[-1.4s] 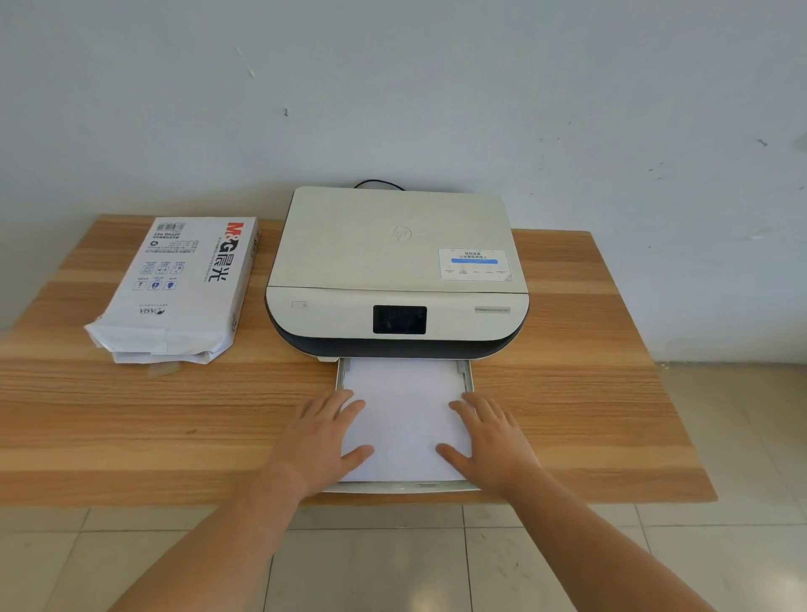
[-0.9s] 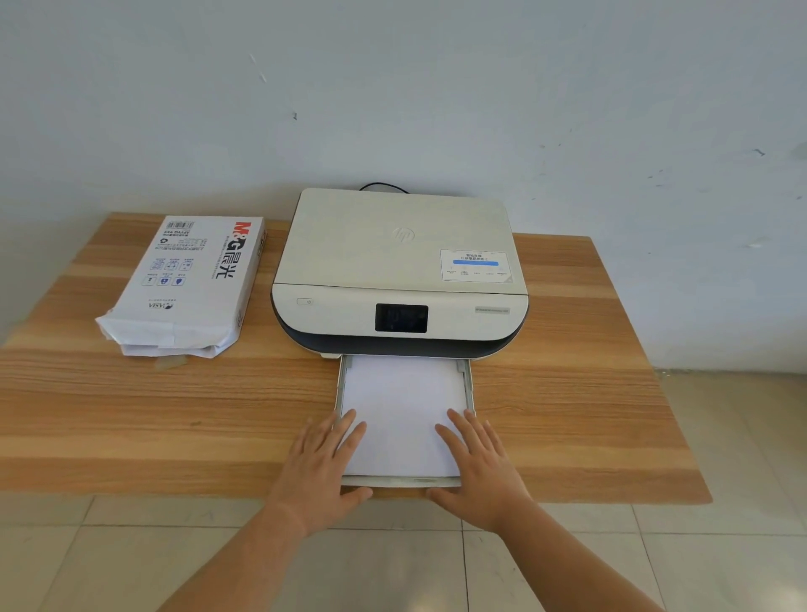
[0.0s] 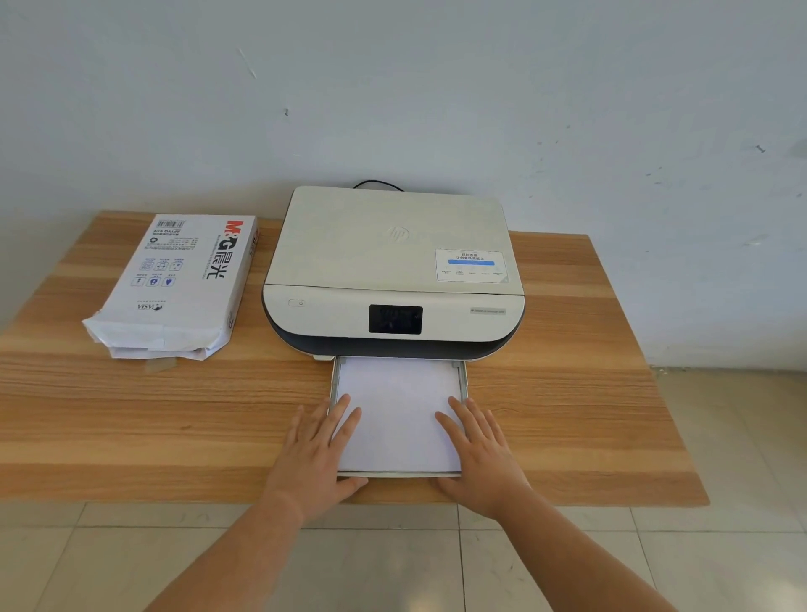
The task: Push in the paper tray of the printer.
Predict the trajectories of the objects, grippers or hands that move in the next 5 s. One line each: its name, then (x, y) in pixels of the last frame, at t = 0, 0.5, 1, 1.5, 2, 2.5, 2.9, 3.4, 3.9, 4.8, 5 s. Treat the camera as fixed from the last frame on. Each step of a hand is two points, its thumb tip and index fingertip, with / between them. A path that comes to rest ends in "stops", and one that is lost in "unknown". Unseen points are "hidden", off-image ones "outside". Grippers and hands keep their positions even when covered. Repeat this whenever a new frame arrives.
printer paper tray loaded with white paper: (398, 416) (397, 408) (397, 399) (397, 390) (398, 381) (398, 372) (399, 370) (400, 369) stops
left hand: (364, 482)/(351, 418) (367, 467)/(353, 398) (369, 441)/(357, 374) (368, 424)/(356, 358) (371, 404)/(355, 337) (372, 387)/(353, 315) (372, 381)/(353, 314) (369, 383)/(353, 316) (368, 379)/(352, 317) (364, 373)/(353, 318) (364, 374)/(354, 319)
right hand: (432, 472)/(438, 407) (432, 454)/(437, 390) (429, 436)/(439, 373) (427, 422)/(440, 353) (426, 408)/(443, 341) (432, 391)/(441, 325) (429, 383)/(442, 319) (429, 383)/(442, 319) (432, 380)/(442, 320) (431, 372)/(444, 319) (431, 372)/(443, 321)

